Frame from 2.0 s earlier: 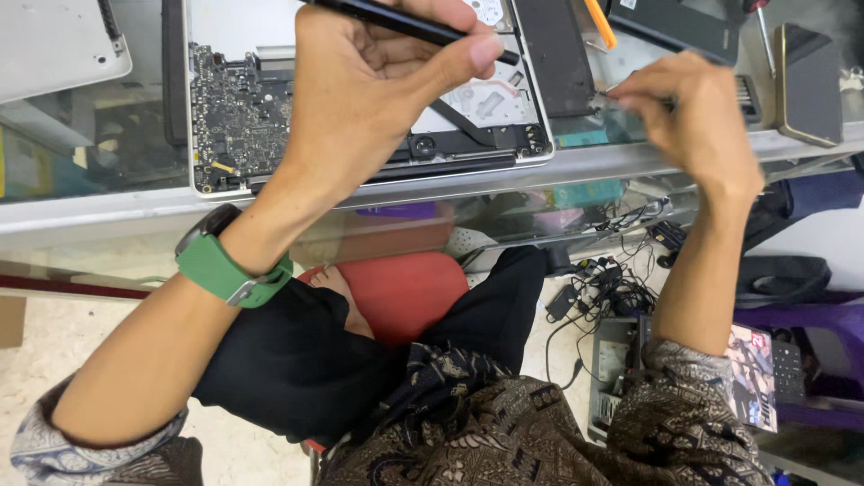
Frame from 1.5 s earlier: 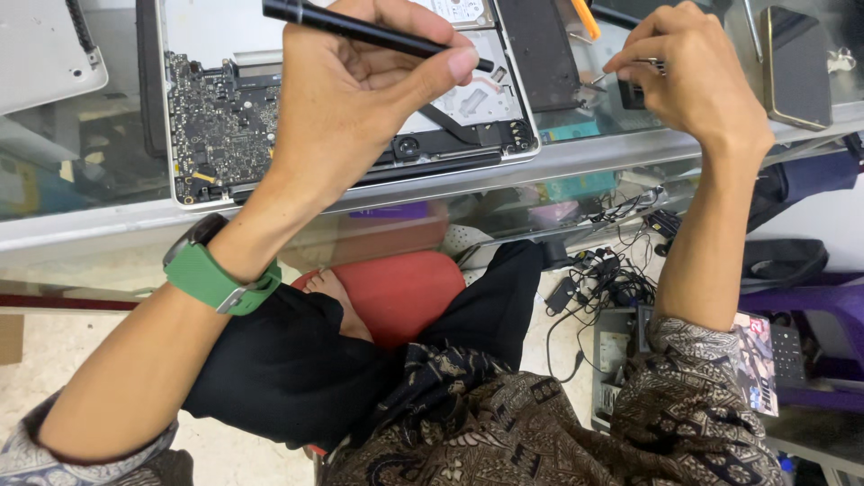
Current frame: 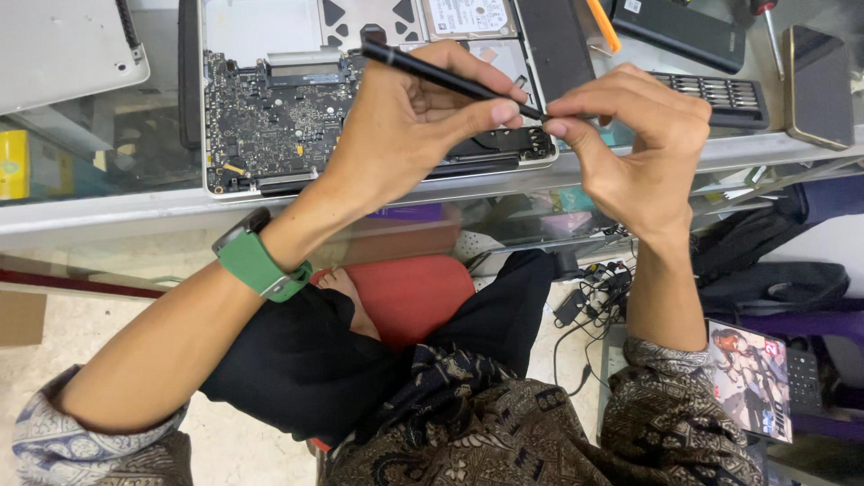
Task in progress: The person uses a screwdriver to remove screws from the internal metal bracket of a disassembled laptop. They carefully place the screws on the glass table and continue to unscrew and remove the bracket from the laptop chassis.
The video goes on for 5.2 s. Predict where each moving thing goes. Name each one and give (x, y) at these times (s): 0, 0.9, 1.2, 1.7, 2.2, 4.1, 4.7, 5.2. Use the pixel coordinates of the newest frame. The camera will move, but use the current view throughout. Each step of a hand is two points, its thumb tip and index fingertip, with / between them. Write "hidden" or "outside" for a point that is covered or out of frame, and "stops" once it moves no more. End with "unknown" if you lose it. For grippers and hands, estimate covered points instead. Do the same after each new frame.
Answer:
black precision screwdriver: (452, 81) (545, 76) (545, 82) (539, 85) (519, 112) (523, 49) (499, 63) (495, 65)
left hand: (516, 120)/(514, 98) (492, 147)/(503, 101) (488, 139)/(487, 130) (490, 137)/(485, 130) (513, 142)/(513, 120) (521, 120)/(516, 99) (508, 127)/(503, 109) (505, 124)/(505, 103)
right hand: (543, 110)/(548, 115) (554, 41)/(567, 9) (555, 54)/(574, 22) (538, 71)/(555, 39) (519, 110)/(549, 97) (620, 40)/(713, 48) (553, 142)/(553, 120) (532, 149)/(530, 128)

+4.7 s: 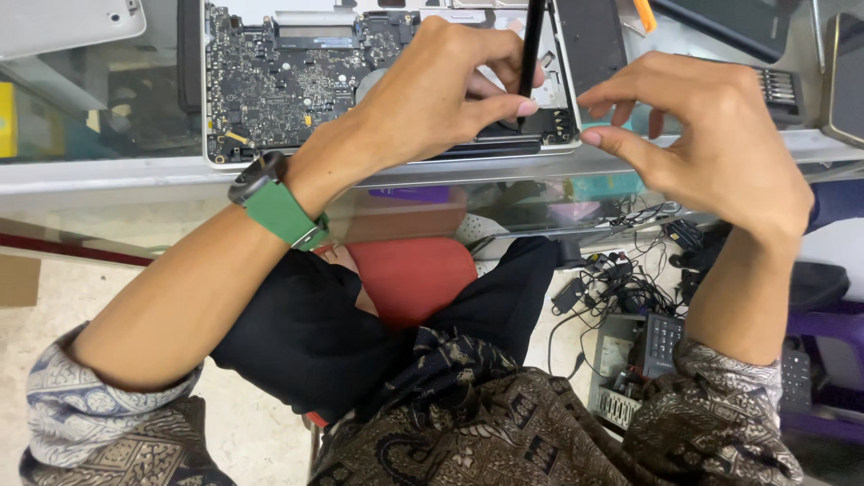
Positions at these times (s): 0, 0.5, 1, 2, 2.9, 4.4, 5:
black precision screwdriver: (532, 40) (527, 42) (526, 42) (516, 44) (501, 27) (552, 122) (551, 121)
left hand: (536, 113)/(532, 92) (532, 108)/(534, 85) (534, 111)/(534, 90) (526, 102)/(519, 85) (498, 61)/(509, 37) (510, 70)/(501, 81) (510, 71)/(497, 80)
right hand: (582, 131)/(584, 107) (557, 137)/(558, 114) (542, 144)/(544, 124) (521, 134)/(522, 126) (524, 129)/(535, 130) (528, 131)/(525, 126) (519, 131)/(538, 120)

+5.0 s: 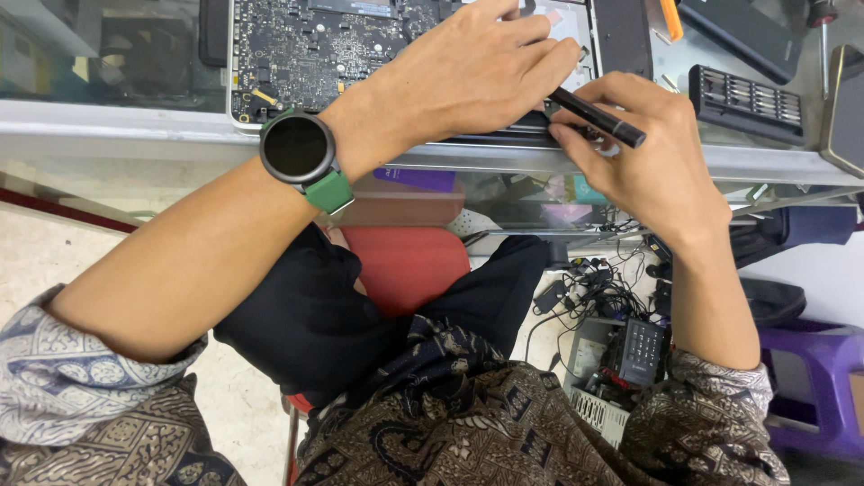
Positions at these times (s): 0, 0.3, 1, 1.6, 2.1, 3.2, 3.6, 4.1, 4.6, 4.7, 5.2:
black precision screwdriver: (589, 113) (585, 114) outside outside outside outside outside outside outside outside outside
left hand: (553, 58)/(538, 66) (551, 58)/(534, 67) (550, 20)/(538, 21) outside/(534, 4) outside (604, 3)/(604, 3) (616, 17)/(614, 16) (616, 32)/(614, 30) outside outside outside
right hand: (551, 122)/(572, 112) (558, 110)/(578, 131) (693, 114)/(691, 114) (703, 96)/(702, 96) (700, 85)/(700, 80) (695, 84)/(695, 87) (646, 63)/(645, 70) (621, 68)/(620, 61) (693, 44)/(692, 41) (687, 51)/(685, 47) (672, 36)/(664, 33)

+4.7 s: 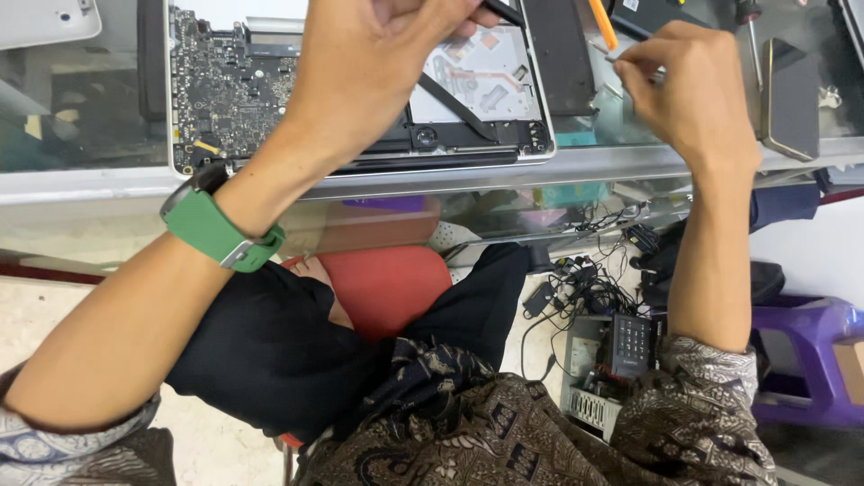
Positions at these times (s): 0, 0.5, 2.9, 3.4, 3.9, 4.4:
black precision screwdriver: (494, 7) (460, 9) hidden outside (313, 22) (403, 23)
left hand: outside (516, 39)/(517, 16) unknown
right hand: (621, 66)/(619, 62) (593, 62)/(584, 61) unknown

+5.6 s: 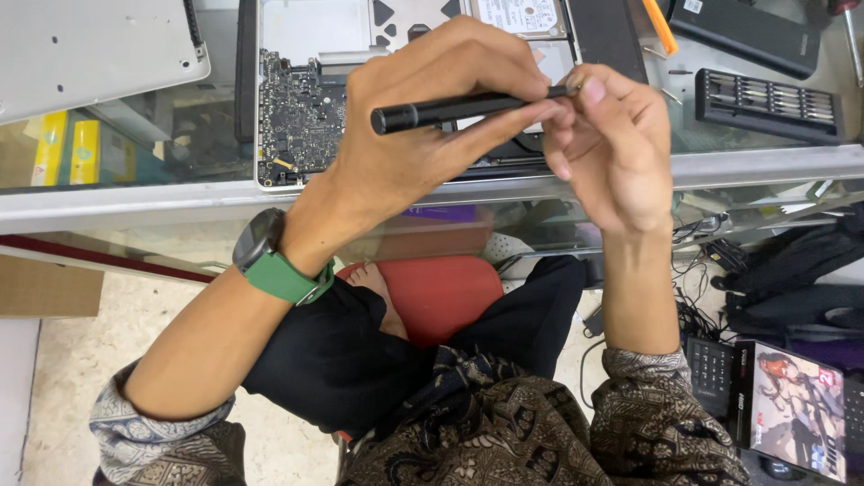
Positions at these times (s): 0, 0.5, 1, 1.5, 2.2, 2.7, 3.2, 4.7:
black precision screwdriver: (466, 107) (472, 122) (441, 80) (441, 85) (459, 98) (459, 95) (466, 99) (470, 101)
left hand: (551, 113)/(537, 94) (556, 124)/(545, 107) (517, 92)/(507, 77) (516, 97)/(502, 76) (532, 107)/(523, 81) (533, 106)/(525, 81) (530, 105)/(533, 79) (539, 110)/(539, 77)
right hand: (585, 86)/(568, 97) (591, 89)/(578, 99) (658, 80)/(655, 92) (590, 139)/(612, 109) (581, 148)/(609, 98) (575, 149)/(613, 101) (579, 140)/(598, 113) (582, 143)/(595, 137)

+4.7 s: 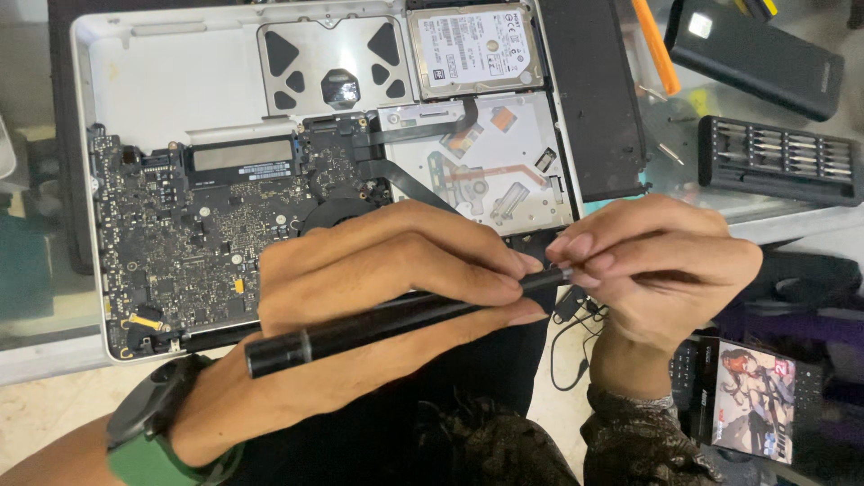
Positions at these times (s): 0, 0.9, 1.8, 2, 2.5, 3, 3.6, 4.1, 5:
black precision screwdriver: (405, 317) (410, 320) (418, 379) (408, 360) (400, 332) (398, 337) (400, 351) (409, 379) (409, 408)
left hand: (516, 328)/(516, 288) (512, 333)/(521, 292) (492, 356)/(522, 324) (511, 341)/(519, 314) (511, 329)/(511, 295) (481, 339)/(515, 306) (507, 345)/(517, 316) (496, 365)/(521, 327) (503, 362)/(529, 338)
right hand: (570, 276)/(587, 266) (562, 265)/(584, 262) (556, 284)/(588, 277) (559, 271)/(584, 269) (570, 255)/(578, 256) (567, 274)/(614, 244) (568, 272)/(610, 237) (573, 262)/(593, 250) (564, 259)/(606, 266)

